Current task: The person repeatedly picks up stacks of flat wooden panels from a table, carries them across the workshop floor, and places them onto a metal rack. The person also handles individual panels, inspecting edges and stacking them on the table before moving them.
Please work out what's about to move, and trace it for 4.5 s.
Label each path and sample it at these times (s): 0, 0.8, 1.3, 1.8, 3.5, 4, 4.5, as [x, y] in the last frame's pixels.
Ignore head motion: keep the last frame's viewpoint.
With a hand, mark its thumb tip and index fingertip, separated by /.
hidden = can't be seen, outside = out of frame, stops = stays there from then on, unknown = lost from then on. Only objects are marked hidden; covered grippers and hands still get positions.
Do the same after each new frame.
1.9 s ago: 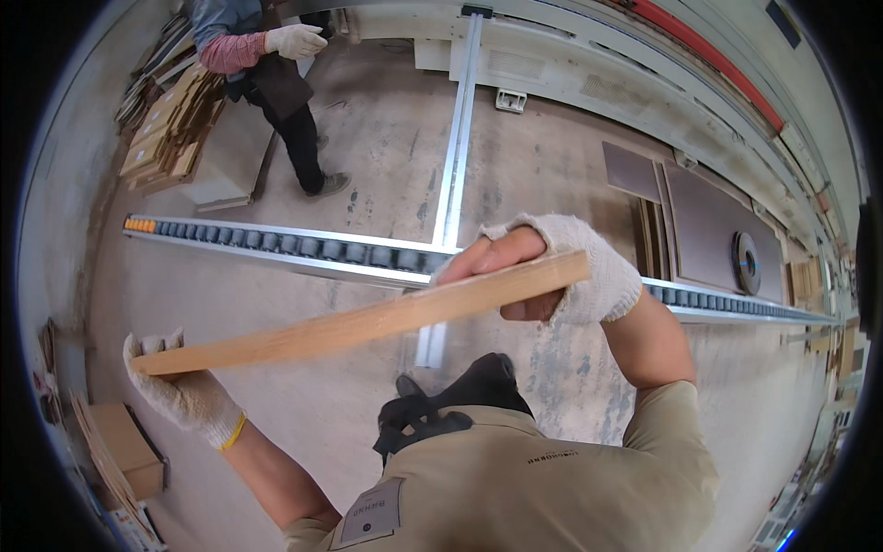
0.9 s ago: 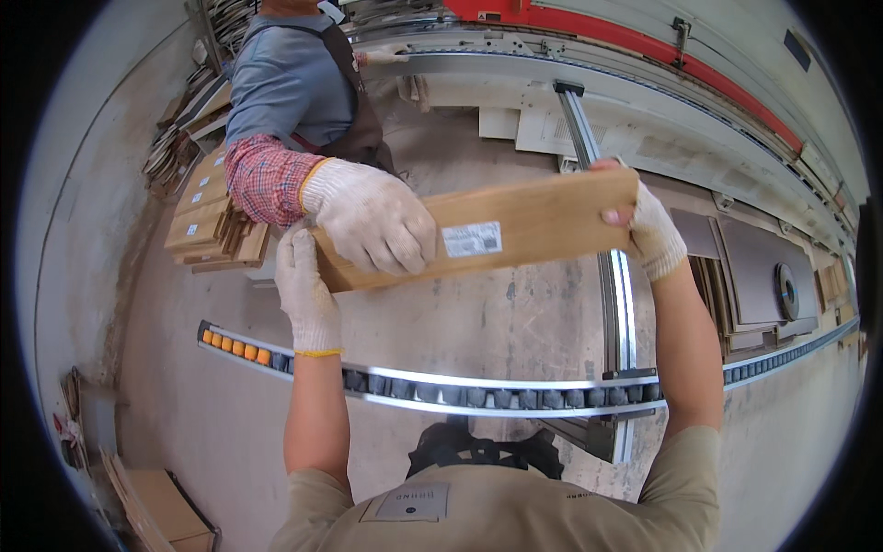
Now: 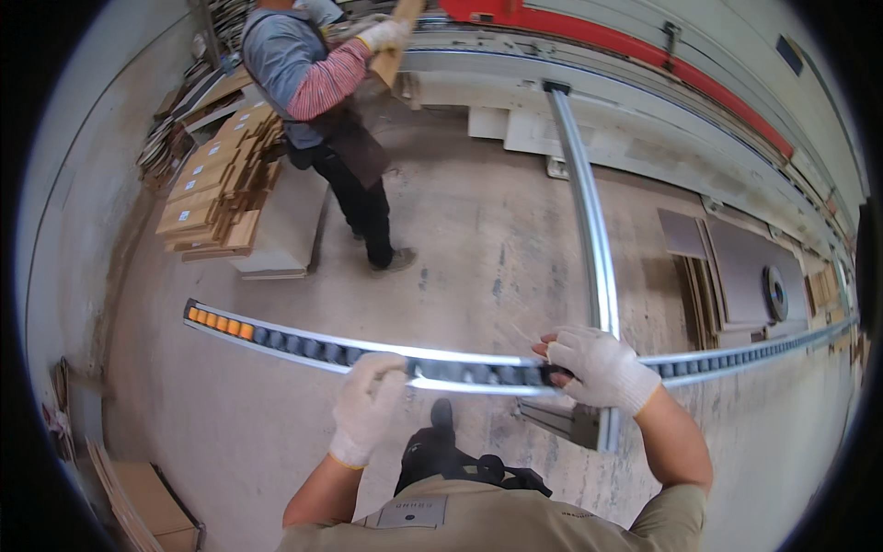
left hand: [403, 375]/[403, 363] [722, 535]/[722, 531] [775, 494]/[771, 492] [754, 427]/[752, 426] [833, 392]/[831, 393] [839, 388]/[838, 386] unknown
right hand: [562, 376]/[544, 350] outside/[680, 547] outside [749, 523]/[745, 523] unknown

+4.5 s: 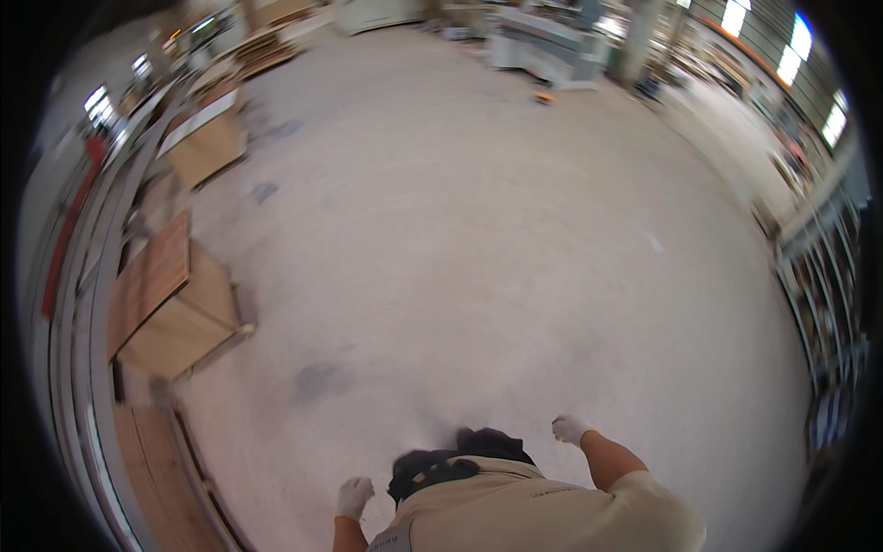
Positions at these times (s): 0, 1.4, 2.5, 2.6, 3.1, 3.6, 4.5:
left hand: [366, 479]/[370, 485] [271, 162]/[272, 166] [263, 89]/[263, 90] [260, 83]/[260, 84] [236, 61]/[233, 67] [226, 67]/[224, 72] [234, 62]/[237, 65]
right hand: [555, 437]/[553, 436] [341, 105]/[343, 109] [311, 59]/[311, 62] [313, 59]/[313, 61] [281, 52]/[282, 54] [235, 59]/[236, 61] [218, 63]/[216, 66]

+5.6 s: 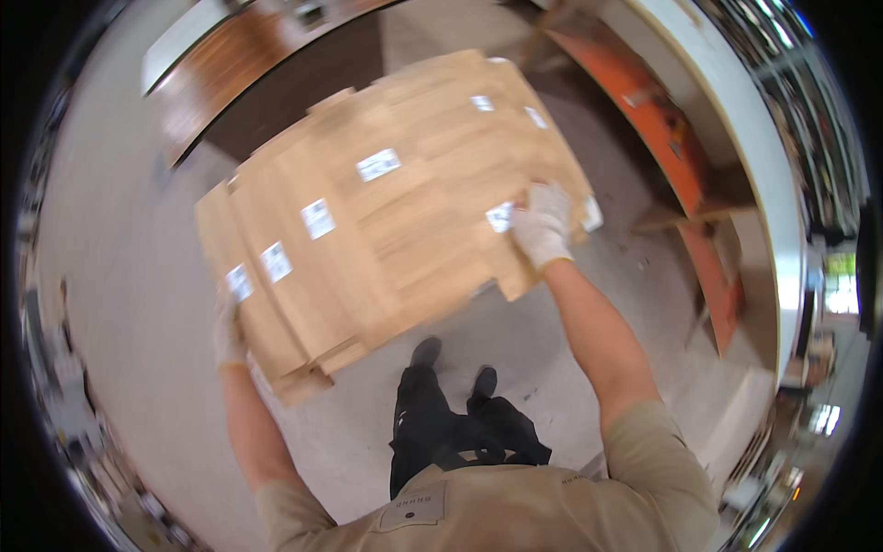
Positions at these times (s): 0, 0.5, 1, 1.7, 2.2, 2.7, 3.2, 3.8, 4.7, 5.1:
narrow wooden panel with label: [246, 287] [220, 320] [229, 300] [219, 312] [222, 304] stops
narrow wooden panel with label: hidden hidden hidden hidden hidden [682, 1] [682, 1] outside [689, 40] [670, 29]
left hand: [236, 284]/[236, 274] [207, 328]/[208, 320] [224, 306]/[229, 306] [225, 317]/[218, 312] [203, 314]/[194, 325] [509, 245]/[483, 220] [621, 122]/[609, 100] [649, 32]/[645, 17] [689, 50]/[669, 39] [665, 29]/[648, 23]
right hand: [527, 208]/[539, 195] [538, 210]/[553, 191] [567, 175]/[568, 168] [529, 158]/[539, 157] [603, 236]/[604, 216] [698, 252]/[693, 238] [717, 110]/[716, 107] [680, 7]/[681, 13] [693, 58]/[691, 57] [682, 42]/[685, 44]

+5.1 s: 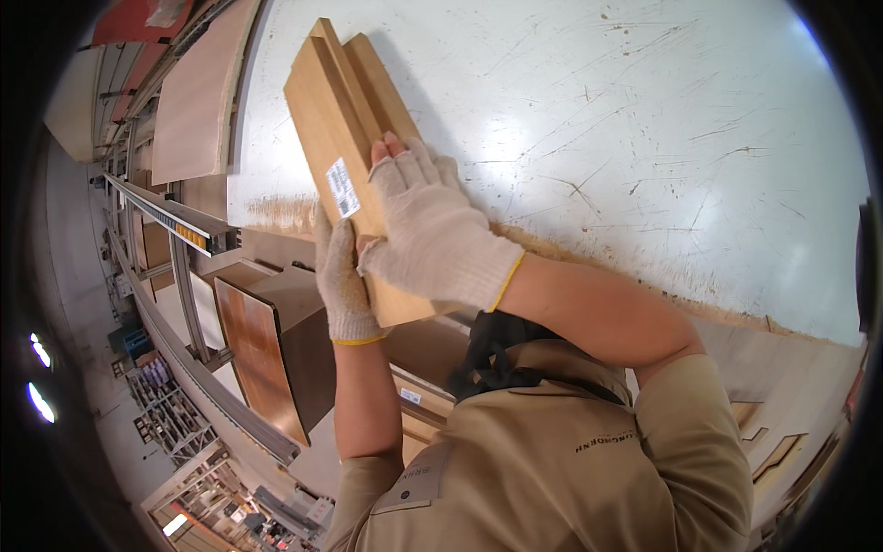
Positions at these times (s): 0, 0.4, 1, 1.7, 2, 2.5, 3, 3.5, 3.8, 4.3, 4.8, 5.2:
narrow wooden panel with label: [345, 186] [378, 212] [402, 331] [398, 471] [430, 529] [399, 496] [388, 509] stops
narrow wooden panel with label: [362, 145] [383, 140] [390, 232] [381, 441] [448, 420] [441, 445] [418, 475] [407, 505] [398, 508] [395, 491] [390, 470] [401, 476]
narrow wooden panel with label: [390, 124] [408, 138] hidden hidden hidden hidden hidden [411, 496] [419, 480] [436, 473] [435, 468] [470, 456]
left hand: [343, 222]/[334, 193] [395, 252]/[372, 244] [427, 365]/[428, 332] [412, 483]/[407, 465] [437, 536]/[437, 529] [398, 503]/[400, 497] [392, 502]/[387, 498] [392, 510]/[393, 500] [376, 510]/[385, 508] [372, 493]/[381, 489] [374, 474]/[376, 468] [381, 482]/[382, 481]
right hand: [370, 231]/[391, 147] [452, 311]/[442, 218] [432, 317]/[427, 270] [380, 439]/[371, 421] [462, 434]/[450, 403] [453, 469]/[450, 436] [427, 490]/[419, 468] [422, 490]/[424, 483] [423, 485]/[428, 467] [440, 475]/[445, 458] [442, 463]/[448, 452] [484, 447]/[491, 434]

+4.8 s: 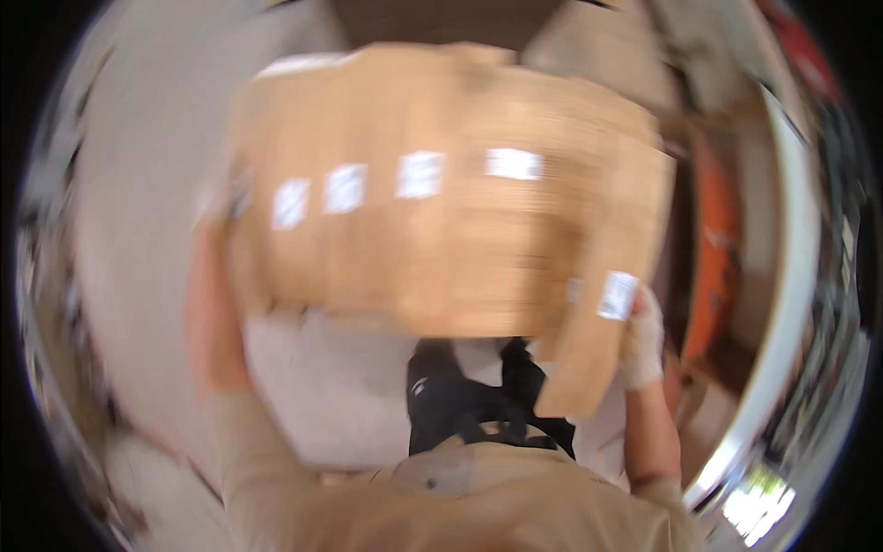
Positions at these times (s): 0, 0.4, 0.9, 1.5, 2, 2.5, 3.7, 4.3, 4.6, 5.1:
narrow wooden panel with label: [248, 193] [245, 230] hidden hidden hidden hidden hidden hidden hidden hidden
narrow wooden panel with label: [614, 283] [701, 311] [761, 368] [774, 359] [783, 351] stops
narrow wooden panel with label: hidden hidden hidden hidden [778, 80] [778, 80] [778, 80] [778, 81] [788, 100] [804, 143]
left hand: [231, 164]/[232, 166] [202, 190]/[193, 193] [535, 185]/[488, 162] [793, 184]/[791, 173] [784, 143]/[780, 143] [785, 144]/[774, 125] [778, 147]/[770, 134] [783, 131]/[780, 133] [783, 129]/[779, 131] [805, 109]/[803, 136]
right hand: [635, 289]/[613, 284] [707, 314]/[691, 312] [767, 369]/[766, 364] [789, 300]/[793, 294] [798, 172]/[798, 177] [787, 186]/[786, 192] [785, 198]/[788, 190] [788, 113]/[784, 121] [797, 133]/[793, 134] [810, 165]/[815, 167]

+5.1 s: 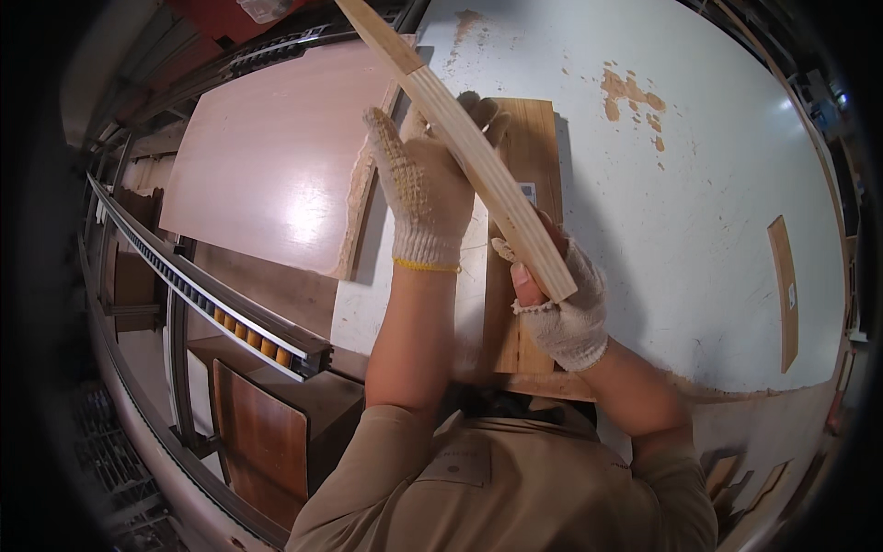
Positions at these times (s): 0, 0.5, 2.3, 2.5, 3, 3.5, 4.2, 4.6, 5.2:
small stack of wooden panels: [524, 228] [524, 228] [571, 479] [501, 519] [486, 521] outside outside stops
narrow wooden panel with label: [462, 138] [508, 208] [545, 475] [486, 519] [476, 521] outside outside [484, 527] [477, 523]
left hand: [360, 116]/[448, 89] [459, 153]/[490, 149] [593, 501]/[535, 505] [556, 520]/[509, 536] [537, 512]/[499, 528] outside outside [535, 517]/[503, 532] [522, 513]/[498, 530]
right hand: [515, 271]/[528, 208] [550, 357]/[569, 300] [694, 277]/[687, 259] [643, 284]/[633, 265] [644, 262]/[628, 237] [644, 250]/[625, 221] [646, 263]/[632, 238] [647, 281]/[633, 255] [641, 322]/[625, 301]

